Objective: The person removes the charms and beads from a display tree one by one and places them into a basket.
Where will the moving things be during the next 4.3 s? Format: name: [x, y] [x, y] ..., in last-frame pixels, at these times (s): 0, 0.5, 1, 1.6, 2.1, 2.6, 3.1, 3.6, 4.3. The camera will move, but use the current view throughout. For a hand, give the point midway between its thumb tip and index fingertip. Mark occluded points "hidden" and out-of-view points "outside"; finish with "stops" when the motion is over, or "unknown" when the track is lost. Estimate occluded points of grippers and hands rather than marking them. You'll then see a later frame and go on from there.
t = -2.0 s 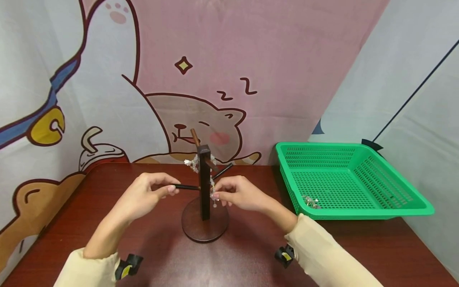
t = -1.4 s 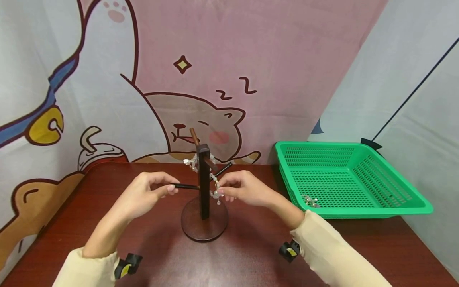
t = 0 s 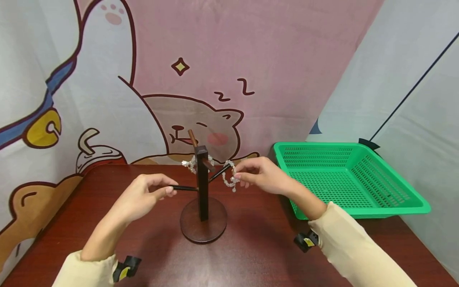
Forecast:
clear bead bracelet with dangling charm: [229, 175] [238, 172] [248, 171] [266, 168] [287, 167] [311, 174] [327, 184] [330, 194] hidden
right hand: [239, 179] [247, 176] [257, 174] [277, 172] [300, 171] [324, 177] [339, 187] [343, 197] [339, 186]

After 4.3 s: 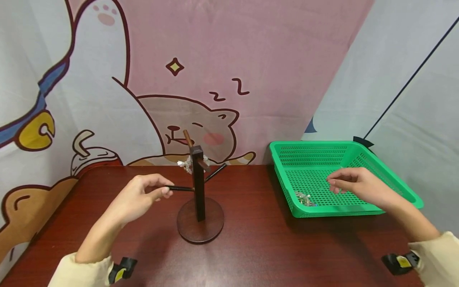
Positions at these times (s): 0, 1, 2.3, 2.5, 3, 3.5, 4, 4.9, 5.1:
pale bead bracelet with white charm: [192, 164] [192, 164] [192, 164] [192, 164] [199, 163] [207, 160] stops
left hand: [175, 189] [175, 189] [177, 189] [176, 189] [177, 182] [182, 172] [182, 165] [203, 166] [200, 166]
right hand: [334, 183] [280, 175] [229, 167] [229, 167] [231, 170] [236, 175] stops

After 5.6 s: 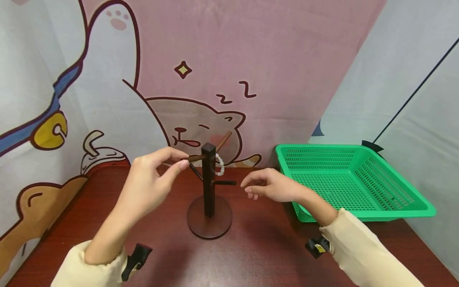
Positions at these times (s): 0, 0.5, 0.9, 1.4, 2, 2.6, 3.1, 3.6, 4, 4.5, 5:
pale bead bracelet with white charm: [218, 164] [216, 166] [216, 166] [216, 166] [216, 166] [217, 164] [222, 158] [231, 151] [237, 149] [241, 147] [253, 155]
left hand: [193, 161] [184, 152] stops
right hand: [249, 191] [250, 199] [247, 193] [237, 184] [224, 173] [223, 171] [234, 164] [246, 157] [252, 155] [258, 152] [262, 153]

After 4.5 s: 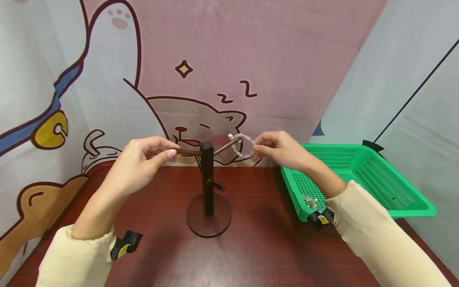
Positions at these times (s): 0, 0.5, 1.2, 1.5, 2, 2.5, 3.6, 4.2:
pale bead bracelet with white charm: [242, 146] [254, 154] [267, 166] [282, 170] [311, 177] [331, 189] hidden hidden
right hand: [259, 151] [263, 152] [278, 162] [292, 166] [323, 173] [342, 184] [347, 190] [332, 187]

